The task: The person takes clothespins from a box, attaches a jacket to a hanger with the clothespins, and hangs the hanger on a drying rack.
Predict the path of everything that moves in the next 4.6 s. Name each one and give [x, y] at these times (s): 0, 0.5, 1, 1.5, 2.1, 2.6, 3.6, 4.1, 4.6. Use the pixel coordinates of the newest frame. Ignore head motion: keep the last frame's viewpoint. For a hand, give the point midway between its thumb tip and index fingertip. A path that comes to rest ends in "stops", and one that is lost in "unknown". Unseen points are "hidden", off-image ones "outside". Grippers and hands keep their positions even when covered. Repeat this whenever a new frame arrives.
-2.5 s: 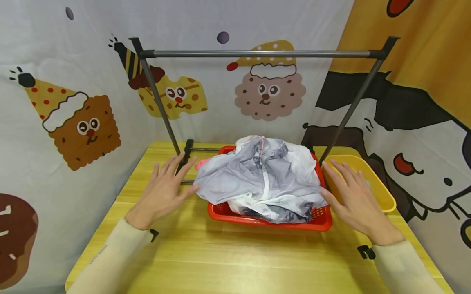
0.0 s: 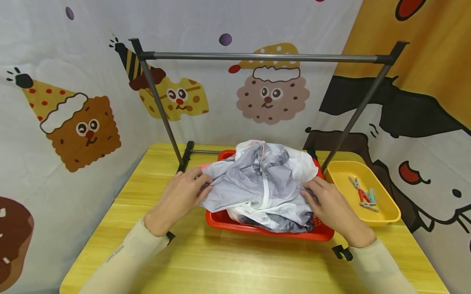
pink plastic hanger: [263, 150] [265, 149] [269, 147] [270, 147] [272, 146] [274, 144] [282, 142] stops
left hand: [212, 187] [210, 186] [211, 184] [211, 186] [210, 184] [207, 183] [208, 173] [213, 169] [212, 172]
right hand: [303, 193] [305, 191] [309, 189] [309, 189] [309, 190] [312, 188] [321, 183] stops

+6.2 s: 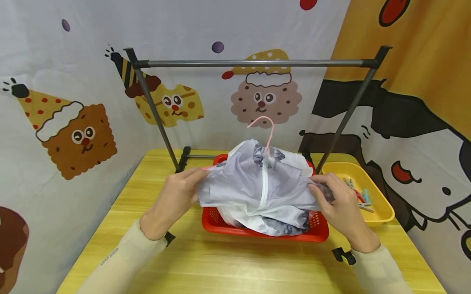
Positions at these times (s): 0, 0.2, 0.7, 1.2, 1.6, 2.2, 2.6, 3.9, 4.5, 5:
pink plastic hanger: [269, 144] [267, 143] [263, 141] [261, 141] [259, 142] stops
left hand: [204, 179] [202, 179] [199, 177] [198, 177] [197, 178] [196, 180] stops
right hand: [312, 186] [313, 186] [320, 183] [339, 177] [346, 175] [343, 174] [347, 176] [348, 182] [345, 183] [343, 189]

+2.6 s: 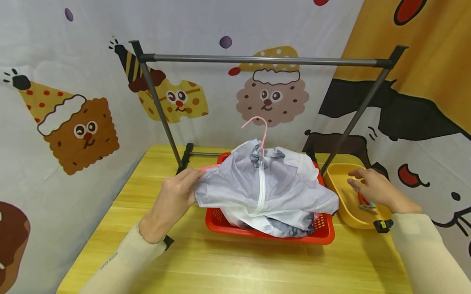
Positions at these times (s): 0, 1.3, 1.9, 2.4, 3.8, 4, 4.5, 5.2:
gray clothespin: hidden hidden [349, 185] [349, 187] [352, 173] [352, 169] [350, 160] [335, 158]
right hand: [353, 178] [352, 184] [349, 185] [348, 190] [351, 173] [351, 168] [348, 159] [335, 159]

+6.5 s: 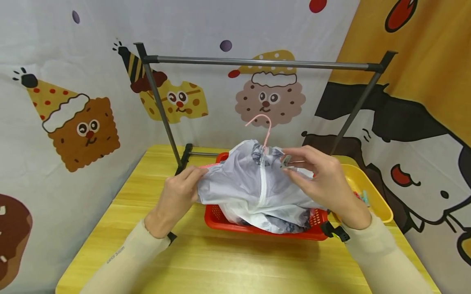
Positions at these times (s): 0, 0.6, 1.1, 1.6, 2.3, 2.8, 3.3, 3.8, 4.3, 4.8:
gray and white jacket: [261, 186] [262, 186] [260, 188] [259, 191] [259, 194] [257, 194] [258, 196] [258, 196] [259, 192] [263, 188]
pink plastic hanger: [266, 140] [270, 140] [269, 139] [272, 137] [275, 134] [277, 136] [277, 140] [272, 138] [271, 135] [269, 136]
gray clothespin: [286, 161] [273, 163] [259, 163] [248, 163] [236, 163] [230, 164] [228, 162] [225, 161] stops
right hand: [287, 165] [273, 168] [260, 167] [247, 167] [237, 167] [230, 166] [226, 164] [228, 160] [242, 157] [262, 153]

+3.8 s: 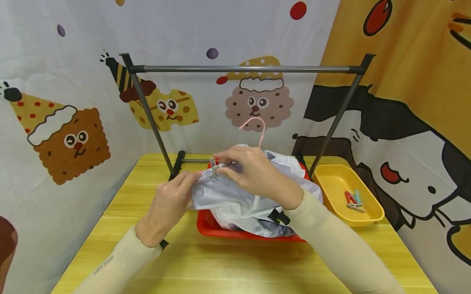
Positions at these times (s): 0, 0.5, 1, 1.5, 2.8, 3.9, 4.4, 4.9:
gray and white jacket: [249, 200] [250, 196] [253, 192] [255, 191] [253, 191] stops
pink plastic hanger: [261, 142] [260, 139] [257, 140] [255, 142] [248, 141] [245, 141] stops
gray clothespin: [213, 167] [213, 168] [212, 167] [211, 167] [206, 167] [202, 169] stops
left hand: [197, 182] [195, 182] [194, 183] [194, 182] [191, 183] [187, 185] stops
right hand: [216, 165] [230, 161] [250, 157] [267, 157] [325, 163] [344, 194] [342, 199] [351, 201]

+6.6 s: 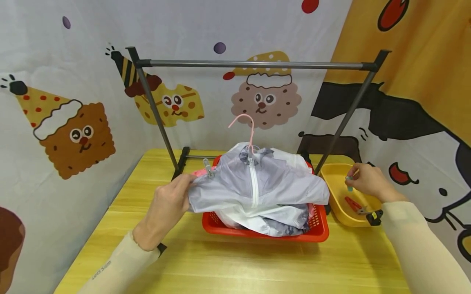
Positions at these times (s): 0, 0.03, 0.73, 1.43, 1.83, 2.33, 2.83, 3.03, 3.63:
teal clothespin: [350, 184] [349, 181] [336, 157] [311, 159] [307, 161] [304, 165] [300, 166] stops
right hand: [352, 181] [351, 179] [338, 156] [316, 155] [314, 160] [313, 163] [309, 164] stops

